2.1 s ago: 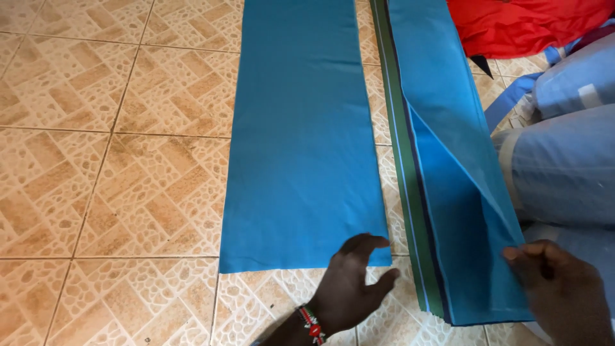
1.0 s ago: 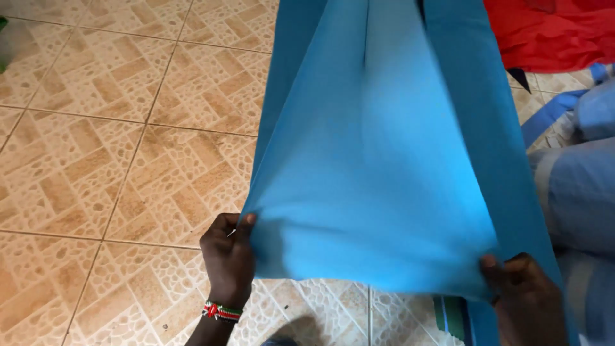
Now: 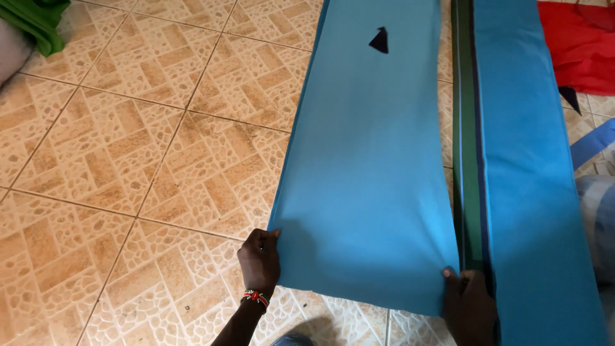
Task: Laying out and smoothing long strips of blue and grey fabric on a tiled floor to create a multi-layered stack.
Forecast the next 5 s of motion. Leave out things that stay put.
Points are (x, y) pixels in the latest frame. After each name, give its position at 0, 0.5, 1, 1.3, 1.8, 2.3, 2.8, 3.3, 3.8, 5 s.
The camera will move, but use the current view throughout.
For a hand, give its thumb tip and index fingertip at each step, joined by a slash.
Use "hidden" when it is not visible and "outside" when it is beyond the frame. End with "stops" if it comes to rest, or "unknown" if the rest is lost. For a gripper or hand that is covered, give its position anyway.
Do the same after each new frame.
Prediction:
blue fabric strip: (370, 159) (361, 157) (357, 149) (356, 150) (358, 151) (358, 152) (360, 144) (359, 143) (360, 145) (372, 149)
blue fabric strip: (527, 168) (527, 168) (527, 168) (527, 168) (527, 168) (527, 168) (527, 168) (527, 168) (527, 168) (537, 192)
left hand: (275, 231)/(274, 246) (275, 242)/(273, 255) (264, 243)/(265, 254) (269, 245)/(268, 252) (269, 245)/(267, 253) (261, 250)/(264, 252) (259, 254)/(263, 254) stops
right hand: (450, 267)/(456, 282) (441, 278)/(449, 285) (440, 285)/(439, 283) (433, 284)/(435, 285) (435, 283)/(434, 286) (432, 284)/(436, 292) (432, 301)/(433, 296) (421, 306)/(427, 305) (425, 306)/(424, 307) (518, 322)/(523, 334)

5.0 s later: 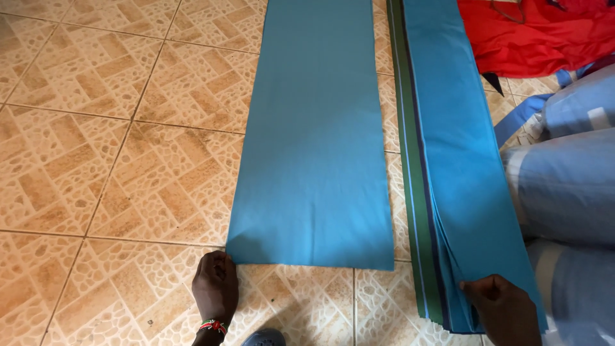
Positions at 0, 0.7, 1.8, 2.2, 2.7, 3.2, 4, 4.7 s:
blue fabric strip: (461, 163) (467, 162) (368, 109) (369, 131) (343, 111) (323, 138) (320, 139) (328, 146)
left hand: (226, 259)/(227, 259) (227, 261)/(227, 260) (381, 201)/(376, 211) (337, 209)/(333, 215) (334, 163)/(336, 159) (268, 180)/(268, 184) (236, 230)/(237, 231) (242, 264)/(240, 266)
right hand: (464, 282)/(470, 293) (466, 270)/(472, 272) (388, 216)/(383, 217) (418, 197)/(413, 197) (398, 175)/(397, 173) (387, 207)/(378, 207) (414, 224)/(414, 222) (415, 238)/(422, 250)

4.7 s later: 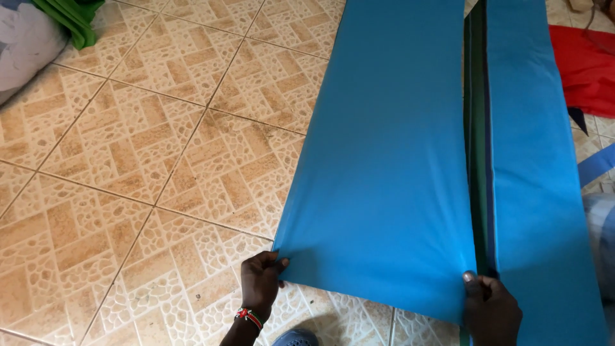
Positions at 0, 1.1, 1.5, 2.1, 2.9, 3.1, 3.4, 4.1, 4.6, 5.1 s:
blue fabric strip: (389, 159) (376, 154) (374, 153) (372, 154) (373, 154) (372, 154) (373, 155) (374, 147) (373, 144) (379, 143)
left hand: (287, 259)/(286, 260) (274, 246)/(273, 251) (276, 246)/(275, 251) (278, 244)/(276, 248) (277, 246)/(277, 250) (279, 247)/(275, 252) (282, 247)/(274, 255) (281, 242)/(276, 258) (334, 227)/(311, 185) (331, 237)/(305, 199)
right hand: (469, 269)/(472, 283) (446, 271)/(451, 276) (446, 268)/(452, 273) (445, 266)/(450, 270) (442, 266)/(446, 269) (441, 269)/(444, 271) (440, 276)/(440, 278) (394, 210)/(418, 190) (403, 214)/(431, 197) (404, 217)/(431, 198)

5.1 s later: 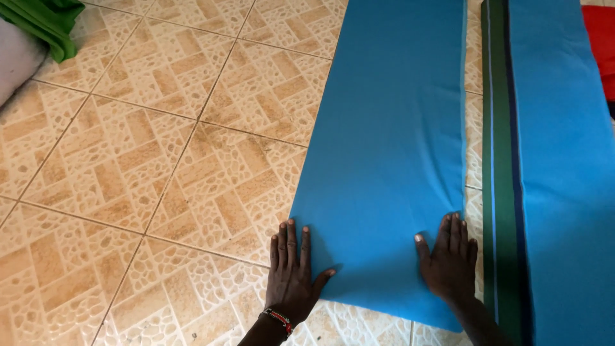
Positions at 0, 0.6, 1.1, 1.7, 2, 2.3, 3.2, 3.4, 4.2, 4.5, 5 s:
blue fabric strip: (389, 163) (405, 192) (405, 192) (405, 192) (405, 192) (405, 192) (405, 192) (405, 192) hidden hidden hidden
blue fabric strip: (569, 178) (569, 178) (571, 238) (577, 242) (574, 246) (597, 219) (409, 151) (402, 154) (392, 180) (391, 177) (393, 182)
left hand: (336, 270)/(306, 226) outside/(345, 318) outside/(374, 321) outside/(494, 343) outside/(489, 345) (554, 342)/(537, 335) (401, 235)/(396, 249) (386, 238)/(381, 255) (303, 255)/(301, 248) (294, 254)/(294, 258) (284, 260)/(287, 268)
right hand: (419, 240)/(448, 217) outside outside outside/(556, 345) (588, 341)/(579, 345) outside (404, 257)/(396, 269) (397, 253)/(390, 265) (468, 279)/(469, 276) (458, 289)/(461, 300) (463, 294)/(461, 304)

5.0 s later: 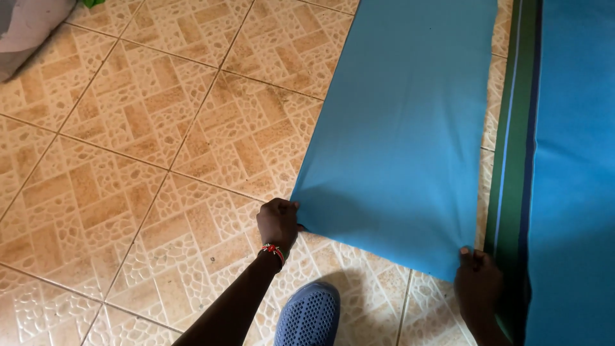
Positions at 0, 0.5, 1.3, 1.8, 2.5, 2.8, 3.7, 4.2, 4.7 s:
blue fabric strip: (577, 168) (577, 168) (577, 168) (577, 168) (577, 168) (577, 168) outside outside (477, 158)
left hand: (295, 202)/(298, 209) (290, 209)/(290, 216) (282, 218)/(291, 218) (285, 218)/(294, 191) (290, 217)/(292, 198) (330, 211)/(332, 196) (407, 241)/(413, 237) (529, 275)/(515, 259) (441, 199)/(411, 208)
right hand: (465, 249)/(462, 258) (465, 251)/(464, 258) (465, 256)/(463, 258) (463, 263)/(460, 248) (483, 262)/(493, 256) (519, 307)/(549, 321) (576, 317)/(568, 317) (594, 298)/(599, 319) (462, 237)/(465, 250)

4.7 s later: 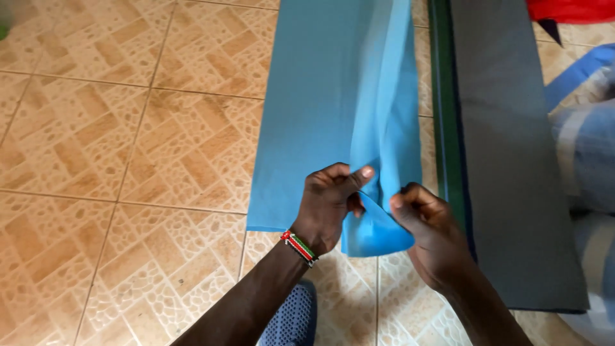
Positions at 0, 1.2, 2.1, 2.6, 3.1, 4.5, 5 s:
blue fabric strip: (386, 125) (365, 108) (345, 120) (336, 126) stops
left hand: (371, 170)/(347, 185) (361, 144)/(367, 129) (287, 188)/(272, 195) (260, 202)/(259, 213) (255, 208)/(257, 213) (302, 165)/(291, 140) (302, 169)/(276, 137)
right hand: (395, 201)/(401, 212) (385, 137)/(371, 142) (412, 188)/(412, 185) (424, 205)/(433, 212) (424, 216)/(430, 221) (376, 229)/(376, 204) (382, 228)/(385, 209)

